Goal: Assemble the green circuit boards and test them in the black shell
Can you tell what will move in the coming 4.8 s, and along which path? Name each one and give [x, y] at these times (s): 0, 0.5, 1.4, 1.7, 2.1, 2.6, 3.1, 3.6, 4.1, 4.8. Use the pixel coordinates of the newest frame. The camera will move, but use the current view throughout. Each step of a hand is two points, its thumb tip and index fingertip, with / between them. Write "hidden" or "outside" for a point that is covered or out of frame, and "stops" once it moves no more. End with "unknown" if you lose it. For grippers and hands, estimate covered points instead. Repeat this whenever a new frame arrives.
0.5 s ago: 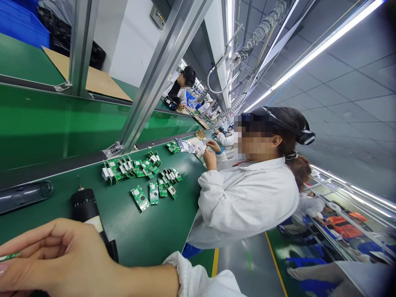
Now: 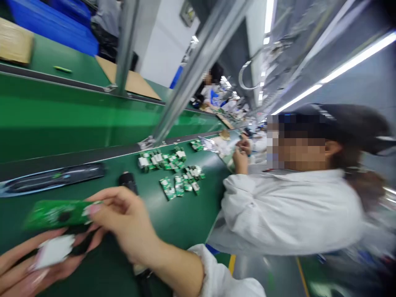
green circuit board: [61, 214] [56, 235] hidden hidden [109, 204] [113, 202] [48, 232] [42, 240] [67, 207] [62, 248]
small white-framed LCD module: hidden hidden [35, 245] [14, 255] [35, 245] [38, 243] [37, 244] [36, 245] [34, 246] [29, 273]
right hand: [83, 216]/[88, 206] [70, 220]/[89, 219] unknown

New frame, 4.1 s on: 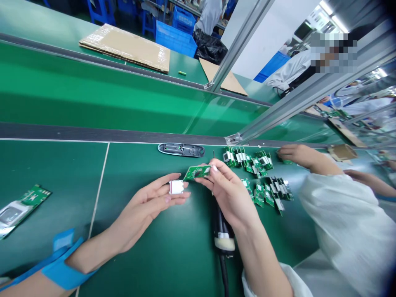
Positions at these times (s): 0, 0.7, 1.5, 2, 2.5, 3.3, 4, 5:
green circuit board: [197, 172] [196, 198] [186, 205] [182, 209] [182, 199] [182, 195] [183, 198] [180, 197]
small white-framed LCD module: [176, 187] [177, 201] hidden hidden hidden [177, 191] [181, 195] [177, 195]
left hand: [175, 191]/[178, 175] [184, 197]/[181, 196] [188, 202]/[194, 199] [187, 208]/[181, 195] [184, 208]/[171, 197] [181, 204]/[175, 201] [174, 202]/[178, 203] [161, 198]/[174, 204]
right hand: [210, 167]/[209, 167] [196, 178]/[195, 179] [184, 185]/[187, 190] [180, 190]/[184, 193] [177, 199]/[181, 199] [180, 196]/[182, 189] [180, 199]/[180, 198] [179, 207]/[177, 190]

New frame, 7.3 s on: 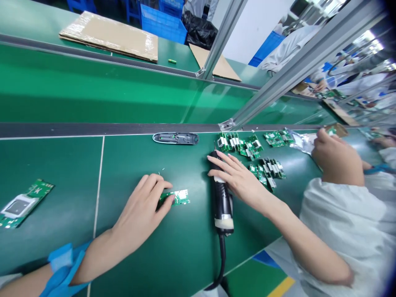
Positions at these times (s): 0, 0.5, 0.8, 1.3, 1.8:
green circuit board: [175, 197] [174, 199] [174, 201] [175, 186] [152, 174]
small white-framed LCD module: hidden hidden hidden [172, 193] [151, 179]
black electric screwdriver: [221, 194] [309, 210] [296, 201] [280, 190] [221, 167]
left hand: [171, 195]/[172, 191] [176, 204]/[175, 193] [175, 206]/[176, 197] [174, 194]/[173, 199] [150, 165]/[161, 178]
right hand: [227, 177]/[205, 177] [272, 194]/[283, 187] unknown

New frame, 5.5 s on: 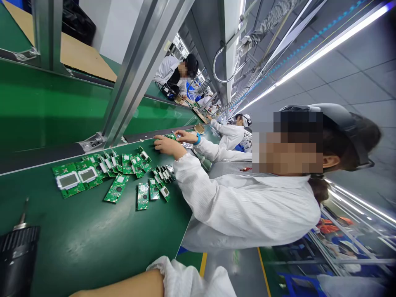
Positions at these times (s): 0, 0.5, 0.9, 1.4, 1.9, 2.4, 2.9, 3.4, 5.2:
black electric screwdriver: [15, 264] [15, 264] [15, 264] [15, 264] [15, 264] [15, 264] [15, 264] [15, 264] [175, 235]

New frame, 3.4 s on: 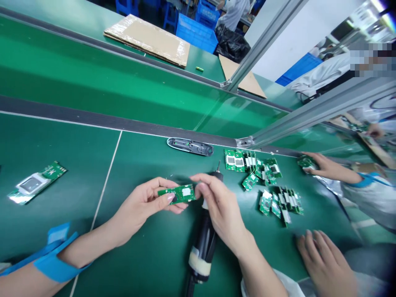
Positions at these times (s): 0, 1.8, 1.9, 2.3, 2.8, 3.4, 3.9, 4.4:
green circuit board: [178, 195] [171, 211] [172, 211] [180, 212] [180, 214] [179, 206] [177, 206] [176, 206]
black electric screwdriver: [206, 231] outside outside hidden outside [319, 258] [277, 234] [257, 225]
left hand: [178, 195]/[178, 191] [170, 181]/[167, 190] [176, 195]/[172, 203] [184, 208]/[180, 206] [185, 213]/[182, 212] [182, 213]/[183, 200] [182, 214]/[182, 201] [182, 213]/[174, 206]

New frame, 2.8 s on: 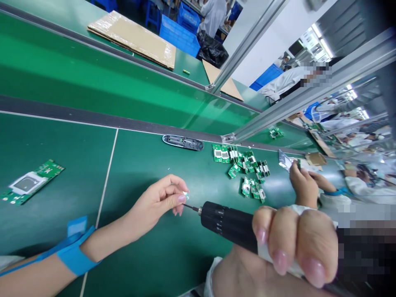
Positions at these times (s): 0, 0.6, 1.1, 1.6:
green circuit board: [183, 197] [178, 195] [176, 196] [174, 196]
black electric screwdriver: [285, 238] [271, 190] [239, 179] [225, 177]
left hand: [188, 194]/[185, 194] [182, 199]/[182, 189] [181, 201]/[180, 190] [181, 200]/[174, 195]

